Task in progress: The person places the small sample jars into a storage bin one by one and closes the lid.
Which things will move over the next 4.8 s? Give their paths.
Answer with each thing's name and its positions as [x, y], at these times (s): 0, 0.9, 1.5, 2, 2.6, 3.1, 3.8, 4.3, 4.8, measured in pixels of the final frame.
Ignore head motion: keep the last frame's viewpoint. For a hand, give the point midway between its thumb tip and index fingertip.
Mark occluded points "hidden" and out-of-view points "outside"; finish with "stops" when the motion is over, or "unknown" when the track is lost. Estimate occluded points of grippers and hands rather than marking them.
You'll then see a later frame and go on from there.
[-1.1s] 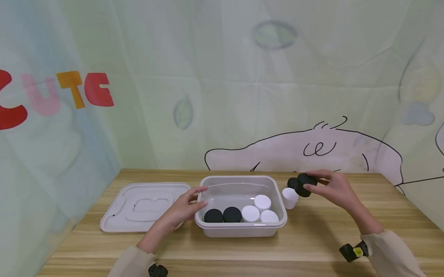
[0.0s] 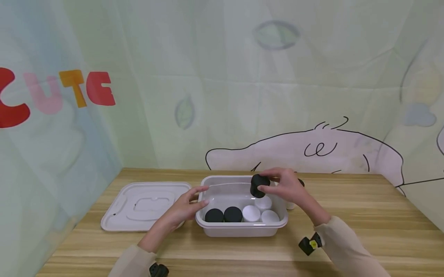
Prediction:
small black jar: [259, 185] [246, 199] stops
small white jar: [291, 205] [291, 205] [291, 205] [291, 205] [291, 205] [290, 198] [292, 195] [293, 181] [262, 184]
right hand: [250, 182] [234, 196] [242, 185] [272, 173] [284, 185] [281, 192] [282, 190] [284, 177] [254, 180]

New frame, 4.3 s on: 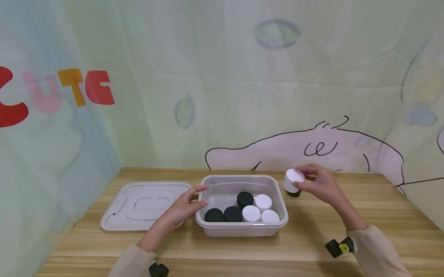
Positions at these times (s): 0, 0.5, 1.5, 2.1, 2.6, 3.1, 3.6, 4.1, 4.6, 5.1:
small white jar: [293, 181] [262, 184] [229, 196] [229, 201] stops
small black jar: [295, 193] [295, 193] [295, 193] [295, 193] [295, 193] [295, 193] [296, 186] [296, 186] [295, 178] [278, 177]
right hand: [284, 177] [254, 180] [218, 195] [221, 198] [250, 176] [283, 174] [284, 180] [285, 181] [285, 173] [268, 173]

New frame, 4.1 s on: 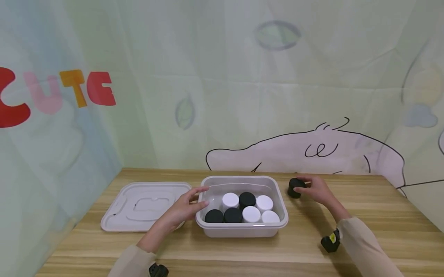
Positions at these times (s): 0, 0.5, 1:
small black jar: [296, 188] [295, 180] [278, 179]
right hand: [286, 182] [285, 174] [268, 174]

